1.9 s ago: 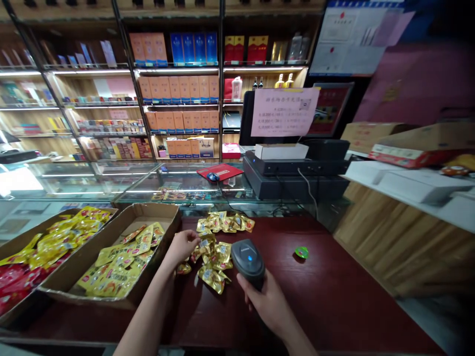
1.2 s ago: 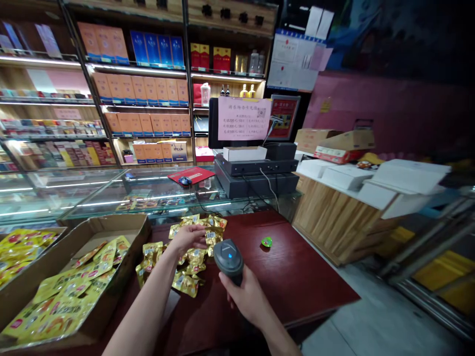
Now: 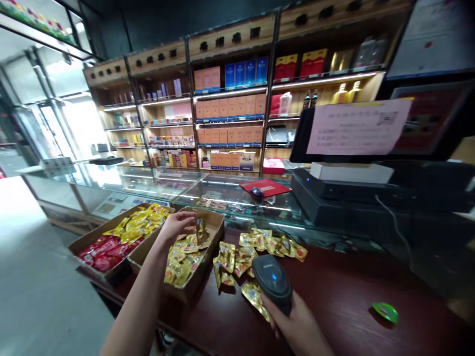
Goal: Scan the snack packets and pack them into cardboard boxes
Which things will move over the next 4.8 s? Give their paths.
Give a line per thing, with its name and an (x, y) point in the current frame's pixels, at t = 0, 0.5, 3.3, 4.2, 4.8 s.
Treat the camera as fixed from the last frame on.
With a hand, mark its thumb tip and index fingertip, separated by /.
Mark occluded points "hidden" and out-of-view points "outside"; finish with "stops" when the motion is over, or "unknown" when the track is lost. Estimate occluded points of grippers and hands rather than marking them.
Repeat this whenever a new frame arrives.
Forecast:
gray handheld barcode scanner: (272, 280) (277, 279) (281, 273) (320, 286) (316, 290)
gold foil snack packet: (244, 260) (244, 260) (244, 260) (274, 279) (278, 276)
left hand: (198, 218)/(195, 216) (223, 233)/(219, 231) (212, 232)/(206, 225) (277, 280)/(267, 269) (282, 283)/(269, 269)
right hand: (258, 293)/(265, 296) (263, 291)/(270, 294) (268, 282)/(276, 290) (307, 294)/(313, 303) (305, 298)/(308, 304)

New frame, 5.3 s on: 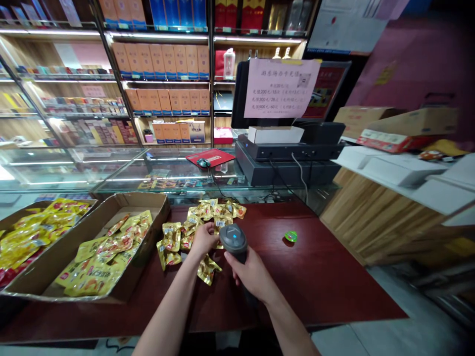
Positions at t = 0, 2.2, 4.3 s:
gray handheld barcode scanner: (234, 240) (230, 206) (229, 198)
gold foil snack packet: (208, 269) (213, 257) (211, 195)
left hand: (222, 237)/(218, 234) (220, 255)/(211, 248) (217, 200)/(211, 199)
right hand: (226, 253)/(230, 254) (226, 216)/(231, 218) (227, 210)/(228, 208)

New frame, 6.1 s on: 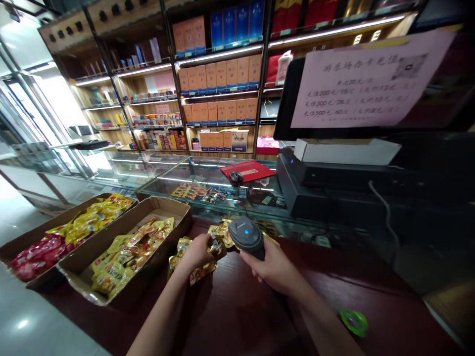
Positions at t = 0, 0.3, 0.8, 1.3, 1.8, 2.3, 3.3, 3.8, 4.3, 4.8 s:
gray handheld barcode scanner: (246, 235) (249, 236) (244, 238) (242, 240) (245, 236) (246, 236) (238, 241) (241, 241) (236, 244) (237, 243)
gold foil snack packet: (217, 245) (223, 229) (226, 229) (228, 227) (225, 227) (189, 211) hidden hidden hidden hidden
gold foil snack packet: hidden hidden hidden hidden (174, 282) (174, 282) (191, 254) (217, 238) (222, 230) (224, 228)
left hand: (210, 254)/(213, 243) (232, 236)/(226, 226) (235, 240)/(229, 232) (233, 239)/(229, 231) (232, 237)/(227, 230) (194, 217)/(188, 212) (191, 260)/(192, 244) (224, 244)/(220, 240) stops
right hand: (240, 252)/(242, 246) (243, 253)/(245, 245) (241, 257)/(242, 249) (240, 259)/(242, 254) (240, 253)/(245, 251) (237, 253)/(245, 254) (231, 260)/(238, 257) (237, 257)/(239, 252) (233, 263)/(236, 258) (232, 262)/(236, 258)

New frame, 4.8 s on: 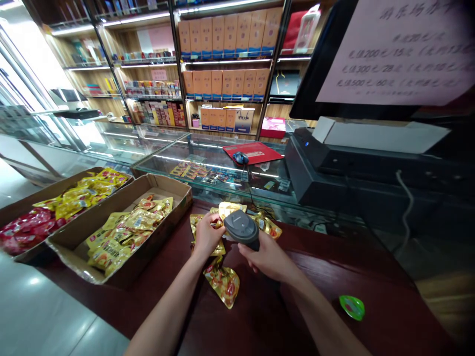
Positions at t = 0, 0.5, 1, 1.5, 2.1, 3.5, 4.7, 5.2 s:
gold foil snack packet: (227, 212) (209, 209) (138, 217) hidden hidden hidden hidden hidden
gold foil snack packet: (217, 250) (217, 250) (217, 250) (217, 250) (212, 233) (227, 216) hidden hidden
gold foil snack packet: (196, 223) (196, 223) (196, 223) (196, 223) (196, 223) (196, 223) (196, 223) (204, 233)
left hand: (223, 226)/(226, 223) (213, 215)/(210, 209) (127, 197)/(114, 186) (183, 216)/(178, 202) (213, 239)/(210, 234) (233, 226)/(228, 219) (179, 210)/(178, 205) (197, 231)/(210, 219)

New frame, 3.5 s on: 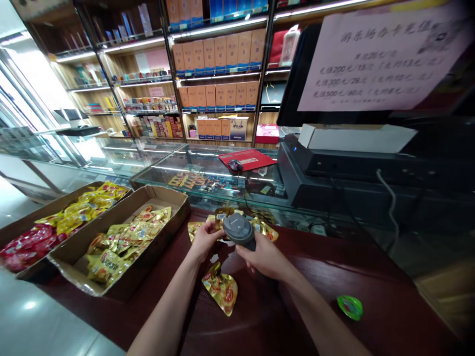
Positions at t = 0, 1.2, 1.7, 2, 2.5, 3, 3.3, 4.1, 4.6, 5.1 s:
gold foil snack packet: (194, 231) (194, 231) (201, 241) (201, 232) (209, 226) (215, 222) (216, 221) (199, 213) hidden hidden
left hand: (228, 231)/(224, 225) (176, 218)/(175, 214) (195, 239)/(208, 227) (202, 246)/(197, 237) (212, 236)/(206, 235) (220, 234)/(216, 232) (220, 236)/(216, 233) (200, 222)/(196, 217) (134, 214)/(129, 208) (200, 217)/(199, 211)

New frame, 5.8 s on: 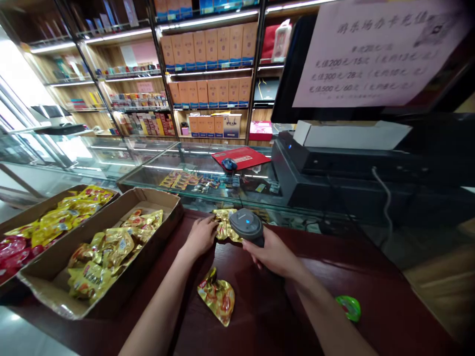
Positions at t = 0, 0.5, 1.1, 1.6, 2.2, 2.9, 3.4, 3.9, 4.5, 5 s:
gray handheld barcode scanner: (247, 225) (243, 228) (239, 232) (239, 231) (231, 240) (247, 226) (260, 220) (262, 219) (245, 229) (246, 229)
gold foil snack packet: (221, 220) (217, 220) (211, 220) (210, 220) (146, 209) hidden hidden hidden hidden hidden
gold foil snack packet: hidden hidden hidden hidden hidden (233, 233) (233, 233) (242, 232) (223, 216) (223, 218)
right hand: (239, 244)/(246, 240) (239, 245)/(243, 241) (235, 249)/(238, 244) (235, 249)/(240, 245) (224, 260)/(233, 255) (239, 244)/(248, 242) (252, 235)/(261, 236) (255, 234)/(263, 235) (240, 247)/(242, 239) (241, 246)/(243, 239)

